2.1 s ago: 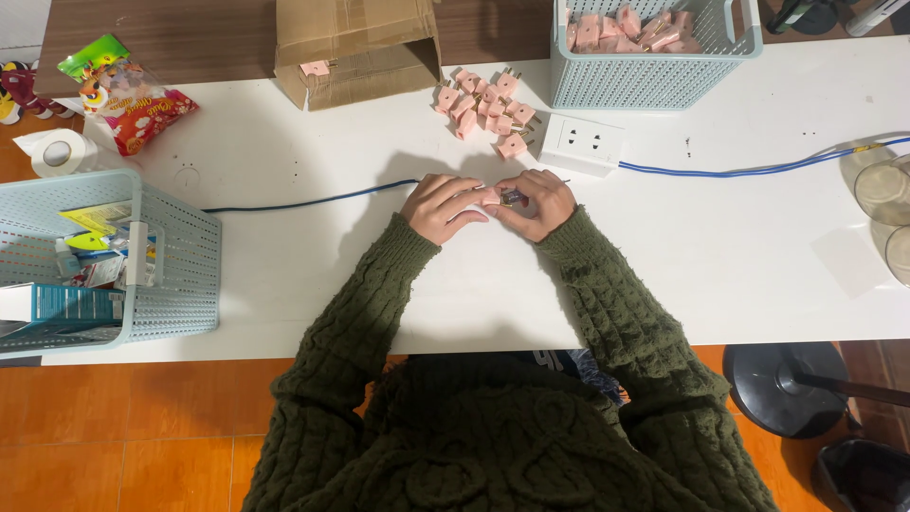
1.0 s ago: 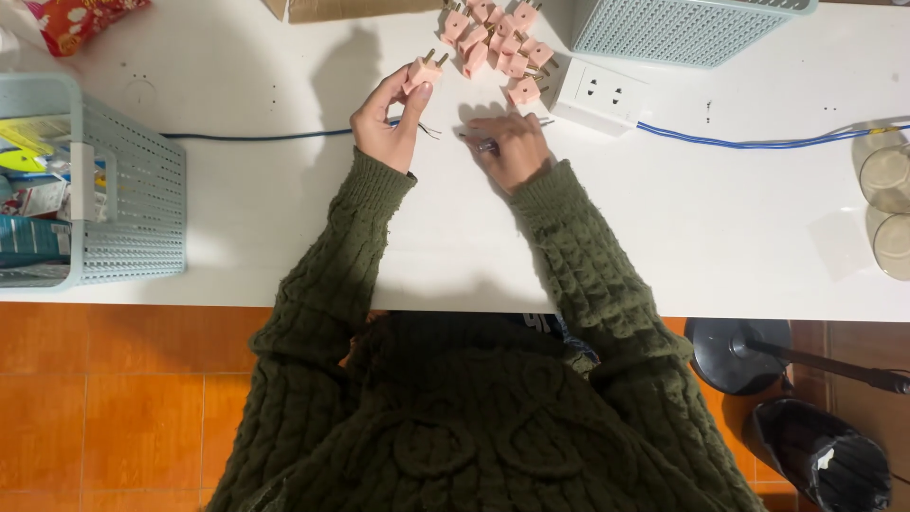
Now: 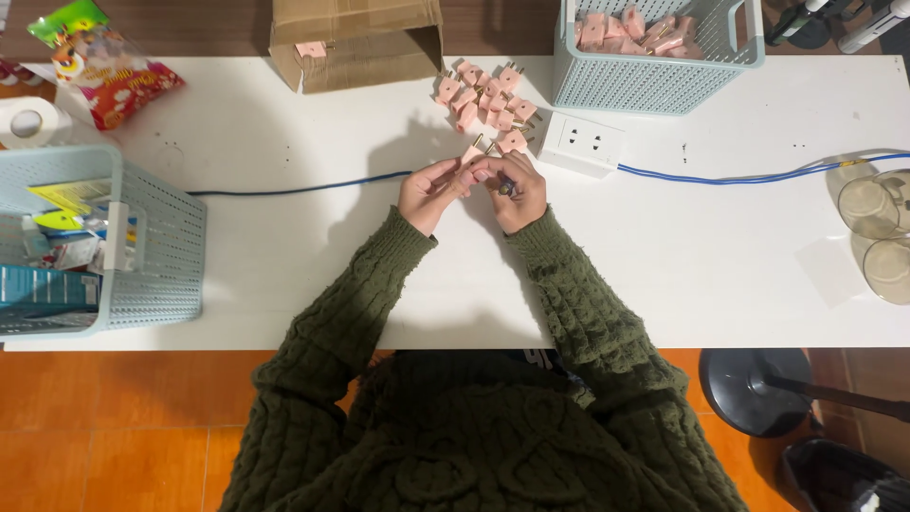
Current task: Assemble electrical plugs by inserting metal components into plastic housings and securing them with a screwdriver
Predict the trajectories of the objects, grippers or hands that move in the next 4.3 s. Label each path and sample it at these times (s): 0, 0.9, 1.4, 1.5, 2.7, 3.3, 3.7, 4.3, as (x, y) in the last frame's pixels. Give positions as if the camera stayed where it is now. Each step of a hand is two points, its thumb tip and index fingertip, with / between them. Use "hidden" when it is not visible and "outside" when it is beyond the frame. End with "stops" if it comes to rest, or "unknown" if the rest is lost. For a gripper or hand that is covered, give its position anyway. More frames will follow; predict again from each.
pink two-pin plug: (475, 158) (474, 162) (471, 160) (471, 160) (475, 167) (437, 140) (445, 143) (452, 148)
clear-handled screwdriver: (508, 188) (501, 193) (497, 186) (500, 181) (516, 161) (550, 161) (500, 174) (504, 175)
left hand: (471, 175)/(469, 160) (464, 170)/(473, 163) (462, 167)/(470, 160) (461, 168)/(469, 160) (464, 170)/(471, 163) (426, 146)/(431, 137) (433, 152)/(439, 142) (444, 159)/(447, 147)
right hand: (472, 172)/(471, 171) (475, 175)/(474, 170) (473, 175)/(475, 168) (475, 172)/(477, 167) (472, 166)/(500, 146) (527, 160)/(541, 158) (500, 178)/(502, 166) (501, 177)/(501, 165)

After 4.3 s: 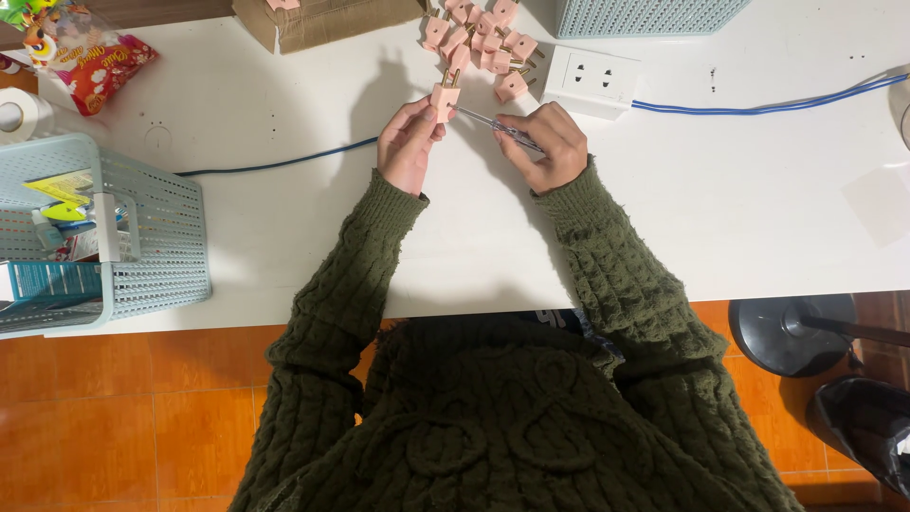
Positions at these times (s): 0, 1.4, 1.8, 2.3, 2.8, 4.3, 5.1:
left hand: (435, 114)/(438, 100) (457, 127)/(445, 114) (457, 126)/(445, 114) (455, 125)/(443, 113) (454, 124)/(442, 113) (449, 121)/(442, 111) (434, 118)/(423, 101)

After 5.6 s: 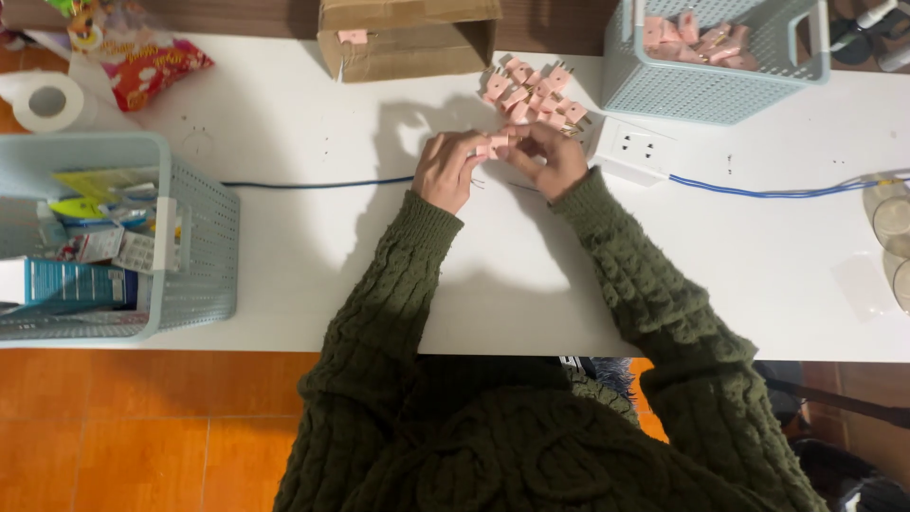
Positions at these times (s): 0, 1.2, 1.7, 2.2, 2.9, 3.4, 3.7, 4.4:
pink two-pin plug: (493, 145) hidden hidden (376, 42) stops
clear-handled screwdriver: (526, 188) (526, 188) (526, 188) (526, 188) (526, 188) (541, 187) (609, 148) (618, 162)
dark blue cable with stripped ends: (348, 183) (348, 183) (356, 185) (368, 188) (376, 190) (357, 171) (364, 174) (364, 174)
pink two-pin plug body: (526, 115) (526, 115) (526, 115) (526, 115) (526, 115) (526, 115) (531, 119) (546, 196)
left hand: (481, 152)/(485, 138) (406, 131)/(408, 112) (467, 172)/(459, 176) (505, 190)/(507, 189) (513, 193)/(510, 195) (482, 149)/(478, 144) (514, 132)/(522, 115) (521, 199)/(535, 194)
right hand: (498, 153)/(503, 129) (380, 52)/(394, 39) (516, 131)/(514, 137) (519, 184)/(520, 177) (526, 187)/(528, 182) (545, 192)/(556, 179) (613, 153)/(611, 144) (624, 159)/(644, 128)

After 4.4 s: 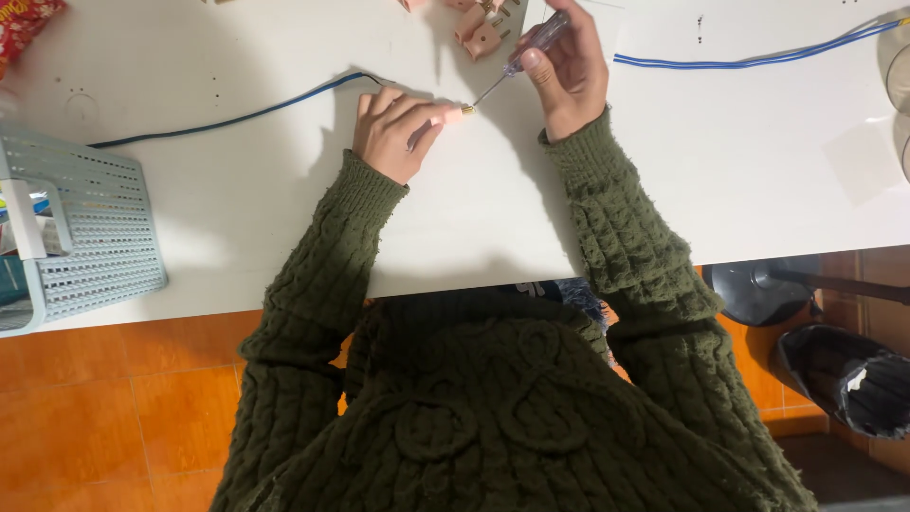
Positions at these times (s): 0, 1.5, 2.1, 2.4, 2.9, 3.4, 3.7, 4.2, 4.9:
clear-handled screwdriver: (523, 55) (464, 114) (465, 112) (465, 111) (464, 118) (468, 108) (468, 109) (466, 118) (468, 117)
pink two-pin plug body: (449, 112) (454, 134) stops
left hand: (436, 119)/(449, 110) (460, 150)/(441, 132) stops
right hand: (526, 50)/(544, 3) (455, 121)/(439, 102) (461, 118)/(444, 94) (460, 121)/(446, 92) (454, 123)/(445, 96) (461, 119)/(449, 88) (464, 119)/(450, 87) (458, 124)/(449, 95) (456, 123)/(448, 94)

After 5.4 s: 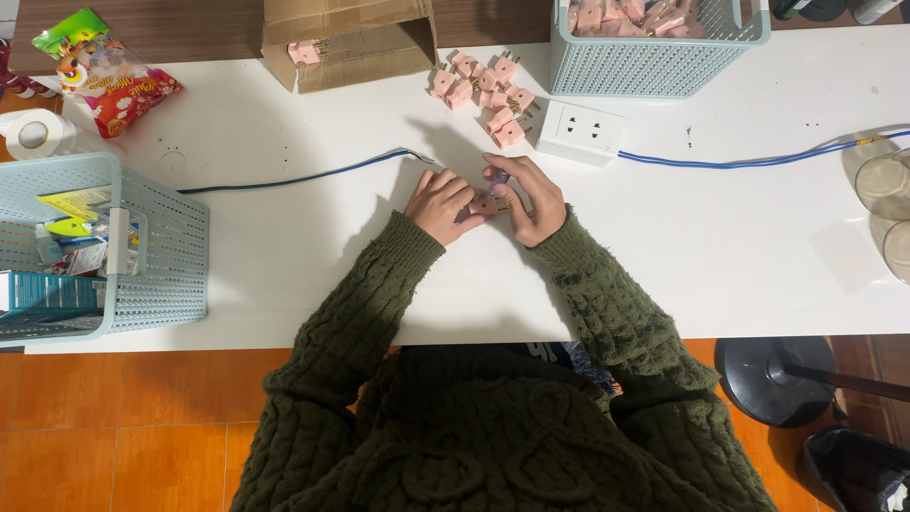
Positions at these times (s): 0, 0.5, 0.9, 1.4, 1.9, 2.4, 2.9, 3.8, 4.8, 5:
clear-handled screwdriver: (499, 178) (493, 184) (495, 184) (516, 169) (531, 208) (519, 220) (509, 193) (505, 212) (538, 183) (533, 166)
pink two-pin plug body: (485, 205) (482, 205) (482, 206) (485, 199) (464, 178) (422, 150) (426, 156) (477, 208) stops
pink plug cover: hidden hidden hidden hidden hidden hidden hidden (480, 207) (506, 175) (506, 174)
small dark screw and nut: hidden hidden hidden hidden (478, 199) (474, 198) (459, 176) hidden hidden (457, 174)
left hand: (487, 216)/(474, 199) (489, 215)/(471, 202) (489, 216)/(471, 201) (488, 210)/(475, 199) (450, 163)/(457, 145) (401, 140)/(405, 130) (409, 142)/(416, 129) (476, 192)/(477, 180) (472, 229)/(474, 182) (484, 221)/(477, 197)
right hand: (493, 186)/(485, 160) (486, 191)/(483, 166) (486, 190)/(482, 165) (525, 166)/(521, 138) (510, 200)/(503, 200) (481, 210)/(473, 204) (475, 182)/(466, 176) (477, 220)/(482, 198) (502, 180)/(509, 164) (503, 175)/(519, 143)

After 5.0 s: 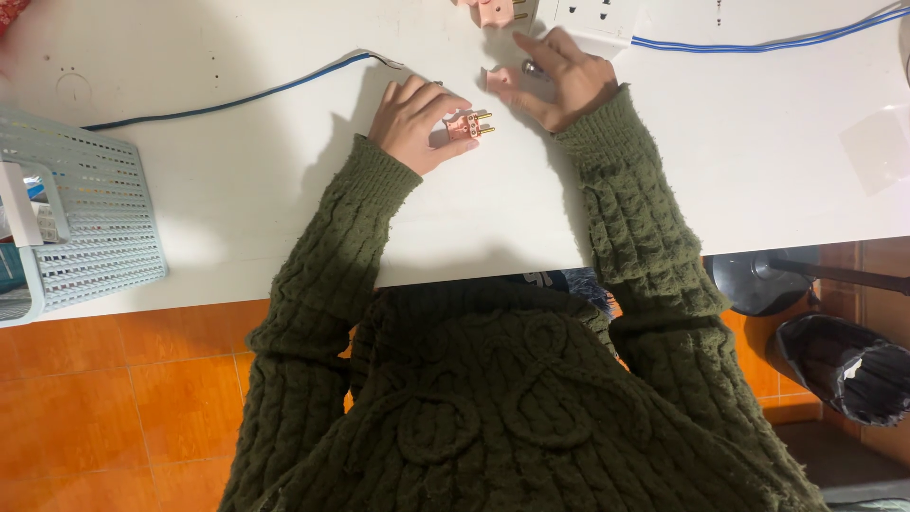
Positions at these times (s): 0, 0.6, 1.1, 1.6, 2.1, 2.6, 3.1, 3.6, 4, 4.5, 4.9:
clear-handled screwdriver: (532, 67) (503, 77) (496, 92) (487, 99) (498, 94) (496, 99) (498, 95) (555, 25) (527, 40) (516, 51) (525, 41)
dark blue cable with stripped ends: (247, 98) (247, 98) (247, 98) (247, 98) (247, 98) (247, 98) (247, 98) (247, 98) (247, 98) (249, 102) (283, 117)
left hand: (473, 142)/(464, 111) (479, 131)/(468, 121) (478, 133)/(463, 130) (478, 135)/(464, 116) (479, 135)/(463, 118) (479, 137)/(464, 117) (479, 136)/(463, 117) (467, 95)/(460, 89) (471, 91)/(457, 59) (366, 63)/(359, 67) (417, 79)/(417, 94)
right hand: (495, 82)/(513, 36) (514, 74)/(500, 41) (514, 88)/(494, 54) (484, 103)/(479, 64) (488, 104)/(483, 59) (489, 101)/(482, 64) (488, 104)/(487, 60) (561, 21)/(582, 7) (542, 40)/(538, 35) (536, 51)/(529, 39) (477, 97)/(478, 78)

